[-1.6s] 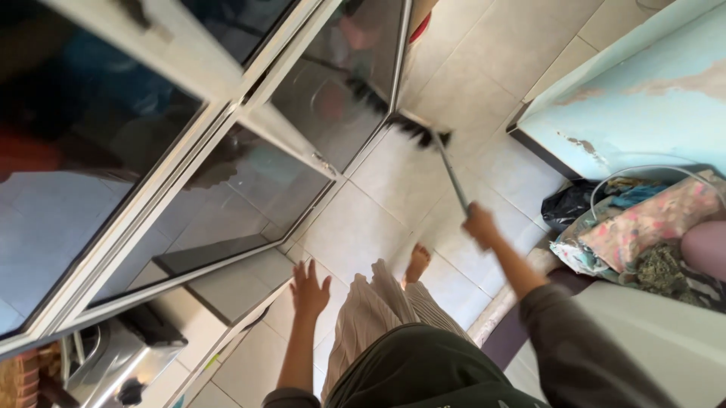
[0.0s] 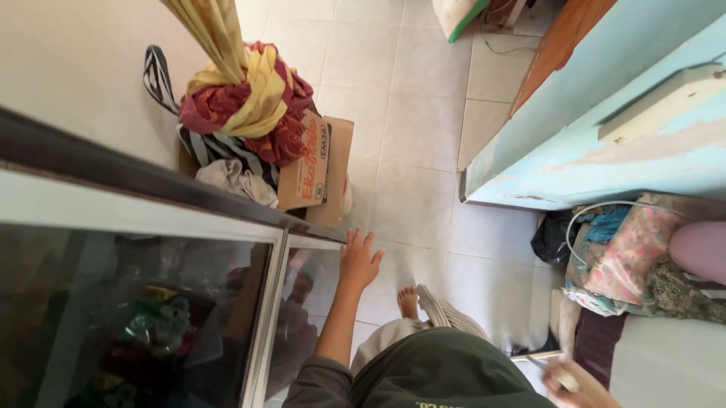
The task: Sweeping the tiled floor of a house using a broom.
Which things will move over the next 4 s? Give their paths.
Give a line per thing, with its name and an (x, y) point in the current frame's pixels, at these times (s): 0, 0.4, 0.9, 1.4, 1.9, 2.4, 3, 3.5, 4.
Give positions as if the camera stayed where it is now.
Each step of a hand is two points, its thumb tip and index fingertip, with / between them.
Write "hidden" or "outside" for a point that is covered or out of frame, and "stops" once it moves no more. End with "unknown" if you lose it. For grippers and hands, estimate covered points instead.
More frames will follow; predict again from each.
broom with pale blue handle and black bristles: hidden (421, 210) (470, 182) (415, 93) (474, 87) outside outside outside (407, 57)
left hand: (382, 251)/(371, 232) (369, 246)/(358, 227) (379, 219)/(368, 204) (391, 141)/(380, 129) (381, 83)/(371, 75) (362, 18)/(351, 12) outside outside/(322, 1) (357, 21)/(336, 37)

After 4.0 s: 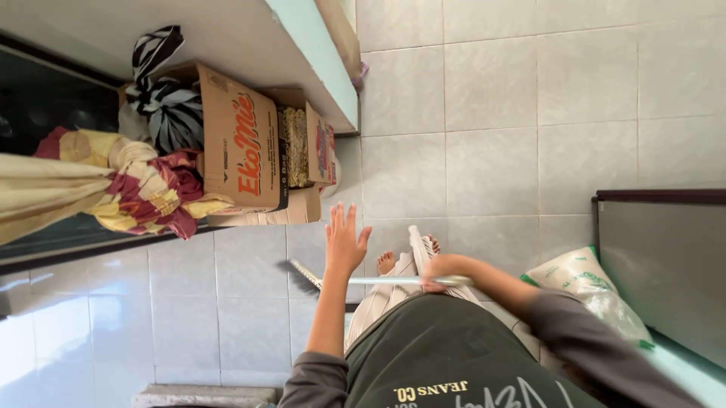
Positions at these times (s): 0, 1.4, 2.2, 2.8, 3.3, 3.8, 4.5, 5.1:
broom with pale blue handle and black bristles: (363, 280) (473, 212) (544, 159) (486, 86) (586, 70) (591, 92) (554, 3) outside
left hand: (370, 228)/(351, 204) (407, 192)/(395, 167) (460, 4)/outside (415, 23)/(414, 3) (444, 4)/outside outside outside outside
right hand: (428, 285)/(435, 289) (530, 238)/(531, 238) (534, 238)/(531, 240) (492, 110)/(498, 116) (564, 146)/(562, 149) (578, 107)/(585, 110) (640, 62)/(629, 65) outside

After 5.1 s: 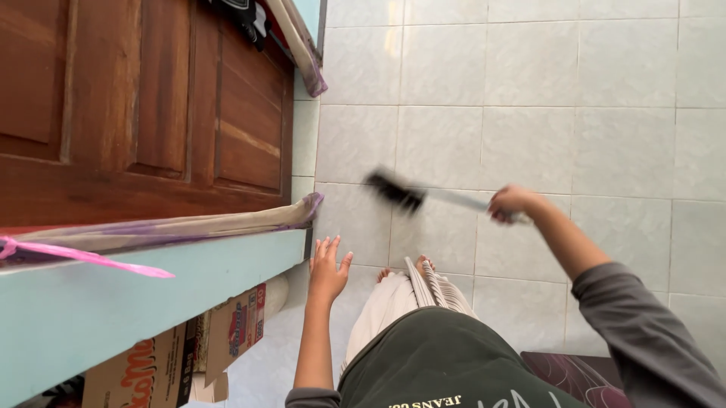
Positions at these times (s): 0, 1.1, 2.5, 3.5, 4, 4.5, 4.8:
broom with pale blue handle and black bristles: (448, 197) (418, 106) (516, 99) (575, 84) (686, 220) outside outside
left hand: (351, 254)/(338, 236) (331, 151)/(325, 136) (427, 107)/(429, 85) (559, 83)/(561, 63) (648, 47)/(650, 29) (719, 36)/(714, 18) outside
right hand: (487, 214)/(486, 217) (439, 140)/(440, 139) (501, 164)/(500, 168) (565, 131)/(571, 133) (637, 282)/(637, 285) (711, 199)/(720, 205) outside

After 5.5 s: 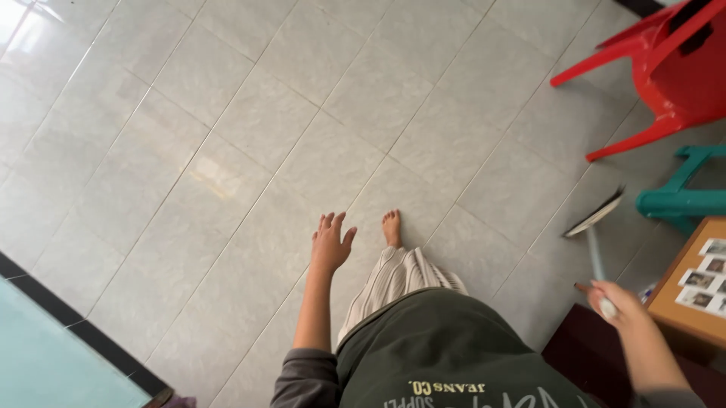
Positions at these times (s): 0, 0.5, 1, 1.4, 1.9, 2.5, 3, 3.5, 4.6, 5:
broom with pale blue handle and black bristles: (594, 249) (370, 153) (526, 92) (497, 79) (422, 1) outside outside outside outside outside
left hand: (354, 227)/(341, 210) (342, 170)/(330, 155) (341, 123)/(331, 111) (349, 77)/(345, 79) outside outside outside outside outside outside
right hand: (584, 277)/(592, 287) (405, 191)/(411, 194) (552, 165)/(555, 169) (504, 125)/(508, 123) (492, 41)/(492, 45) outside outside outside outside outside

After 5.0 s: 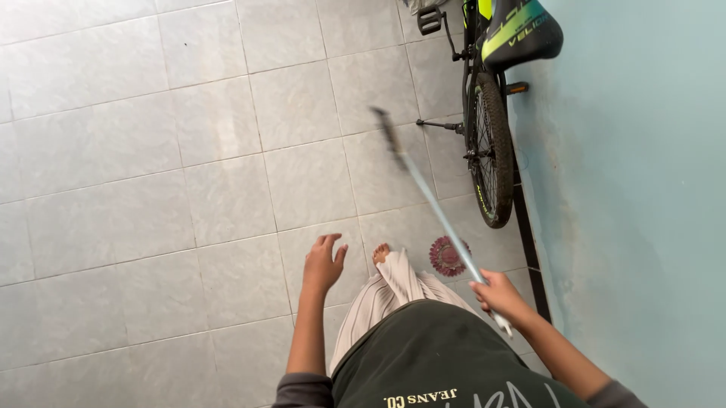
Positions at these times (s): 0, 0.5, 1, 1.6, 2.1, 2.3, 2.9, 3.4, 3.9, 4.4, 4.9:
broom with pale blue handle and black bristles: (429, 198) (393, 187) (440, 124) (374, 106) (420, 60) (411, 52) (325, 37) (355, 108) (277, 66) (375, 208) (275, 61)
left hand: (345, 246)/(339, 236) (334, 229)/(328, 221) (328, 225)/(321, 219) (347, 158)/(340, 154) (346, 157)/(341, 153) (340, 161)/(334, 159) (322, 146)/(314, 141) (291, 164)/(283, 162) (302, 191)/(294, 195) (328, 197)/(319, 204) (338, 218)/(330, 225)
right hand: (471, 282)/(468, 273) (413, 230)/(415, 234) (432, 165)/(438, 166) (411, 156)/(409, 155) (403, 104)/(409, 105) (387, 91)/(392, 94) (377, 94)/(377, 98) (377, 118)/(383, 118) (357, 93)/(365, 90) (391, 159)/(396, 157) (315, 66)/(320, 61)

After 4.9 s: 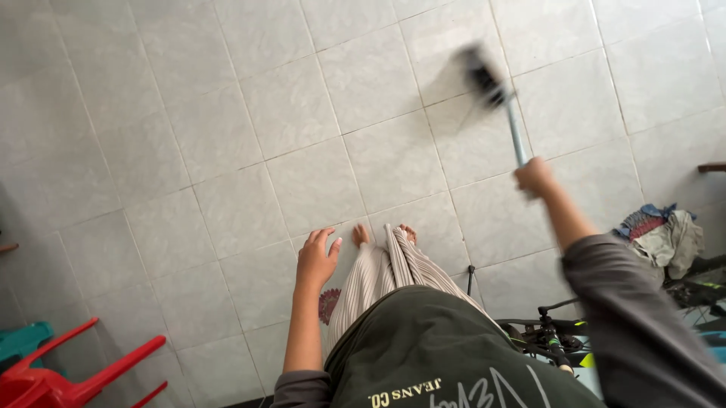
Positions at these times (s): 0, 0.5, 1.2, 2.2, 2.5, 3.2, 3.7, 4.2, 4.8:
broom with pale blue handle and black bristles: (514, 130) (333, 204) (459, 71) (312, 80) outside (167, 109) outside (116, 7) outside
left hand: (338, 240)/(331, 229) (307, 209)/(301, 200) (249, 183)/(244, 176) (200, 149)/(194, 146) (180, 113)/(174, 110) (95, 95)/(91, 96) (60, 56)/(55, 55) (51, 27)/(49, 27) outside
right hand: (512, 176)/(518, 180) (410, 240)/(408, 242) (452, 116)/(453, 121) (363, 81)/(365, 88) (395, 35)/(399, 41) (210, 94)/(215, 98) outside (184, 15)/(185, 19) outside

